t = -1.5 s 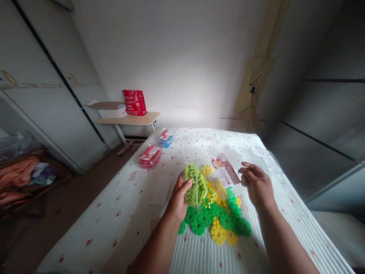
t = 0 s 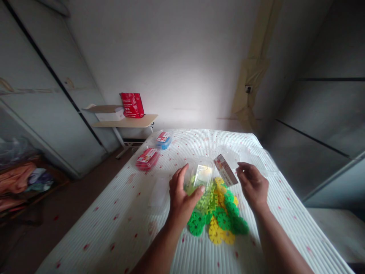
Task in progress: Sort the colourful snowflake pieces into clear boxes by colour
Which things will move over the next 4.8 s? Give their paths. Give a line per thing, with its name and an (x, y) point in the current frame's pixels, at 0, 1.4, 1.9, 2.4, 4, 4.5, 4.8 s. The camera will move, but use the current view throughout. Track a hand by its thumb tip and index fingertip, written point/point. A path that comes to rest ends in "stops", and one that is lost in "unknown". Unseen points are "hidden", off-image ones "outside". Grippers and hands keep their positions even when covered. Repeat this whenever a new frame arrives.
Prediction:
clear plastic box for lime green pieces: (198, 178) (190, 176) (192, 152) (204, 154) (206, 152) stops
clear lid with red label: (225, 170) (225, 170) (236, 162) (247, 160) (242, 161) (192, 162) (164, 174)
bunch of lime green snowflake pieces: (202, 196) (193, 200) stops
left hand: (200, 187)/(188, 166) (190, 179)/(179, 160) (181, 146)/(189, 149) (194, 146)/(197, 150) (201, 146)/(201, 146) (171, 155)/(179, 162) (142, 180)/(149, 168)
right hand: (238, 169)/(238, 166) (239, 170)/(238, 167) (252, 166)/(253, 164) (266, 166)/(270, 163) (260, 165)/(263, 162) (213, 165)/(213, 160) (181, 176)/(176, 180)

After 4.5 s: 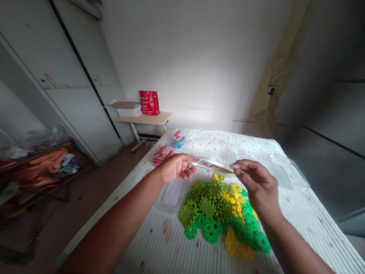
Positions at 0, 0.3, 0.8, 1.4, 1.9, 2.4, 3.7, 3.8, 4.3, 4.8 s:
clear lid with red label: (213, 166) (182, 175) (169, 189) (171, 188) (172, 188) (160, 193) stops
bunch of lime green snowflake pieces: (205, 202) (205, 202) (205, 202) (205, 202) (205, 202) (205, 202) (212, 205) (216, 213) stops
left hand: (190, 155)/(197, 164) (161, 177)/(167, 166) (151, 195)/(155, 185) (156, 197)/(155, 189) (158, 198)/(155, 190) (143, 201)/(142, 195) (206, 231)/(204, 202) (197, 214)/(195, 191) (170, 165)/(160, 152) (165, 163)/(161, 153)
right hand: (238, 172)/(238, 167) (200, 179)/(195, 182) (184, 186)/(186, 188) (190, 179)/(185, 178) (188, 177)/(185, 174) unknown

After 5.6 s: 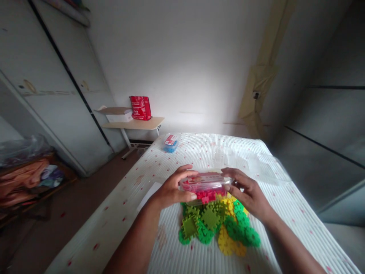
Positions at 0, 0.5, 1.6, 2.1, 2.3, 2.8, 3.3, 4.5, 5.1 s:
clear plastic box for red pieces: (206, 190) (213, 187) (207, 187) (207, 188) (208, 190) (207, 189) (209, 188) stops
clear lid with red label: (206, 180) (213, 177) (209, 179) (211, 180) (212, 182) (213, 182) (221, 179) (238, 166) (247, 167)
bunch of red snowflake pieces: (208, 193) (214, 190) (206, 188) (206, 187) (206, 189) (205, 189) (209, 189) (221, 192) (224, 196)
left hand: (194, 198)/(197, 174) (202, 185)/(191, 162) (205, 195)/(186, 165) unknown
right hand: (227, 187)/(222, 178) (238, 191)/(235, 191) (229, 198)/(224, 192) (226, 203)/(222, 193) (223, 206)/(217, 196) (227, 198)/(225, 194) (234, 190)/(231, 182) (236, 189)/(231, 180) (239, 185)/(234, 181)

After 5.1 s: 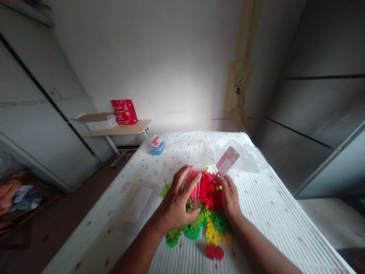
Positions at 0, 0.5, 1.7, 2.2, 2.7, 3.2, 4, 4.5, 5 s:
clear plastic box for red pieces: (192, 188) (188, 190) (180, 191) (163, 171) (177, 152) (183, 155) (187, 155) stops
clear lid with red label: (228, 160) (230, 160) (231, 158) (232, 157) (245, 154) (248, 153) (247, 154) (242, 153) (200, 188)
bunch of red snowflake pieces: (208, 190) (209, 193) (206, 199) stops
left hand: (194, 202)/(200, 175) (186, 206)/(201, 187) (174, 203)/(193, 191) (173, 180)/(166, 157) (187, 154)/(174, 148) (186, 166)/(183, 159) (190, 163)/(189, 160) (190, 164)/(187, 157) (176, 177)/(180, 179)
right hand: (222, 178)/(218, 175) (222, 177)/(218, 176) (225, 176)/(220, 179) (225, 175)/(220, 177) (233, 172)/(227, 173) (234, 171)/(228, 173) (233, 171)/(226, 172) (230, 174)/(226, 172) (221, 184)/(214, 173)

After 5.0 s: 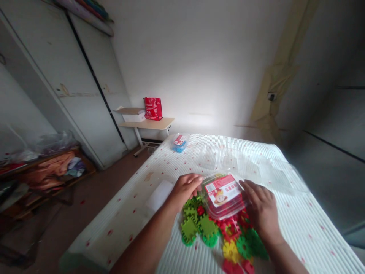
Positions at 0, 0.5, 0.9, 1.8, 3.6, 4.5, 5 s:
clear lid with red label: (223, 194) (176, 184) (154, 183) (161, 194) hidden (158, 192) (158, 192)
clear plastic box of blue pieces: (180, 145) (180, 145) (180, 145) (180, 145) (179, 145) (188, 155) (215, 180)
clear lid with red label: (179, 139) (179, 139) (179, 139) (179, 139) (179, 139) (185, 149) (213, 172)
left hand: (201, 177)/(203, 180) (158, 187)/(157, 184) (142, 195)/(146, 193) (159, 220)/(162, 208) (175, 142)/(175, 145) (173, 160)/(173, 157) (197, 181)/(200, 175)
right hand: (247, 196)/(240, 182) (242, 197)/(241, 181) stops

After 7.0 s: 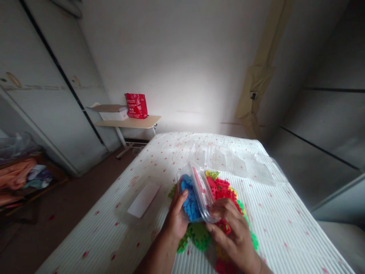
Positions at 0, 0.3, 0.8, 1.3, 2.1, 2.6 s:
clear lid with red label: (202, 192) (203, 191) (205, 194) (209, 195) (227, 184) (224, 187)
left hand: (185, 190)/(184, 178) (187, 190)/(184, 178) (187, 192)/(185, 179) (186, 193)/(187, 184) (184, 185)/(186, 181) (189, 180)/(186, 172)
right hand: (210, 226)/(210, 219) (212, 226)/(212, 222) (217, 226)/(219, 230) (223, 214)/(221, 210) (238, 200)/(231, 190) (236, 202)/(231, 202)

